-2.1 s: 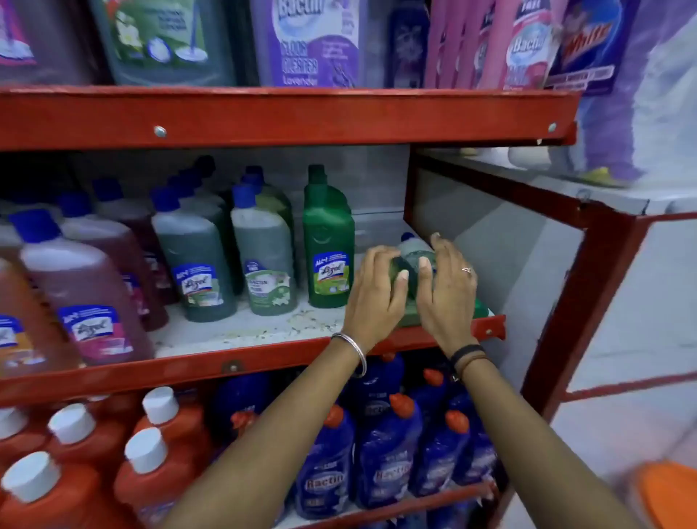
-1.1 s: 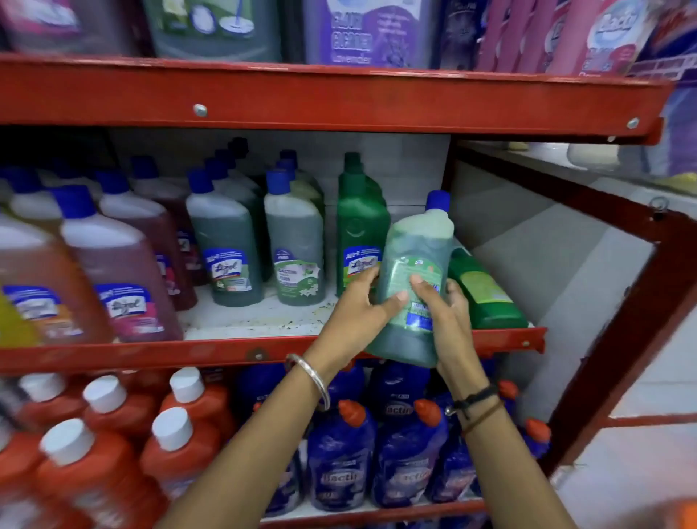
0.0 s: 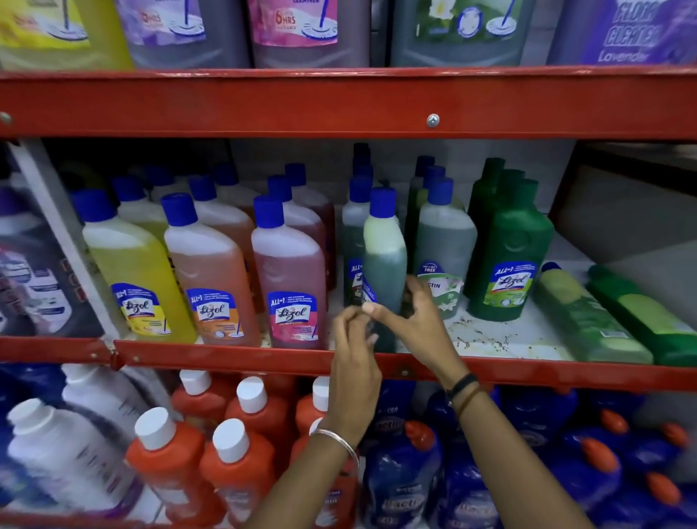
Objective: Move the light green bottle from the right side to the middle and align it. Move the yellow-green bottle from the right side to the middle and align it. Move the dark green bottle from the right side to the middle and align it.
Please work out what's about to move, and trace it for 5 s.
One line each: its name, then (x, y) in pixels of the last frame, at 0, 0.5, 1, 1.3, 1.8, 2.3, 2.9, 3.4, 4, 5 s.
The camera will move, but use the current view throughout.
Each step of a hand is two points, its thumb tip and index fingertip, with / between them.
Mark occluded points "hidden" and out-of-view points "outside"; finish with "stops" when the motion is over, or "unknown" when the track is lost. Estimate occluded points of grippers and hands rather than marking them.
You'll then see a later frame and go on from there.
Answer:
light green Lizol bottle with blue cap: (384, 273) (371, 271) stops
yellow-green Bactin bottle with blue cap: (588, 317) (588, 317) (588, 317) (587, 313) (603, 302) (504, 270) (451, 277) stops
dark green Lizol bottle with green cap: (648, 317) (648, 317) (648, 317) (648, 317) (648, 317) (648, 317) (648, 317) (648, 317) (648, 317) (616, 288)
left hand: (365, 335)/(368, 307) (376, 330)/(333, 286) (532, 319)/(521, 299) (594, 315)/(570, 323) (608, 314)/(577, 306) (491, 325)/(473, 275) (424, 321)/(427, 311) (450, 336)/(417, 294) (483, 317)/(460, 283) (628, 322)/(581, 291)
right hand: (366, 304)/(380, 277) (382, 290)/(378, 277) (579, 321)/(599, 316) (621, 319)/(632, 335) (608, 296)/(600, 298) (504, 310)/(517, 267) (451, 292)/(447, 276) (455, 295)/(458, 276) (523, 279)/(515, 270) (624, 305)/(620, 289)

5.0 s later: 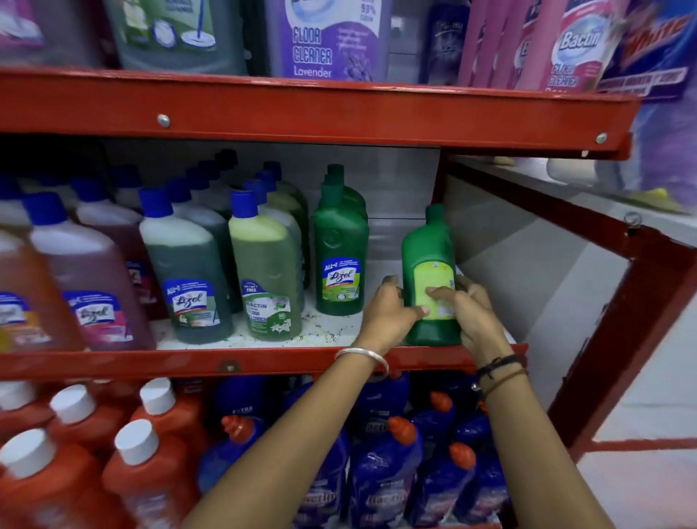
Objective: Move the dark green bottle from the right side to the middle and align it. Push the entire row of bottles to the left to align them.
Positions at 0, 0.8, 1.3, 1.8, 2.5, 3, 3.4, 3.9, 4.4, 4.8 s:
light green Lizol bottle with blue cap: (185, 273) (185, 273) (185, 273) (185, 273) (185, 273) (185, 273) (185, 273) (186, 269) (166, 279) (162, 282)
dark green Lizol bottle with green cap: (431, 279) (346, 274) (338, 271) (342, 271) (345, 280) stops
left hand: (427, 308)/(400, 283) (341, 323)/(322, 299) (326, 325)/(313, 277) (325, 337)/(310, 269) (228, 299)/(226, 281) (217, 304)/(229, 275) (217, 318)/(231, 287) (157, 291)/(153, 279) (122, 316)/(147, 290) (16, 327)/(55, 302)
right hand: (426, 293)/(432, 280) (321, 293)/(355, 273) (347, 284)/(346, 272) (366, 288)/(356, 281) (301, 324)/(297, 301) (274, 292)/(282, 284) (280, 304)/(279, 295) (192, 289)/(224, 285) (171, 300)/(219, 290) (72, 334)/(141, 319)

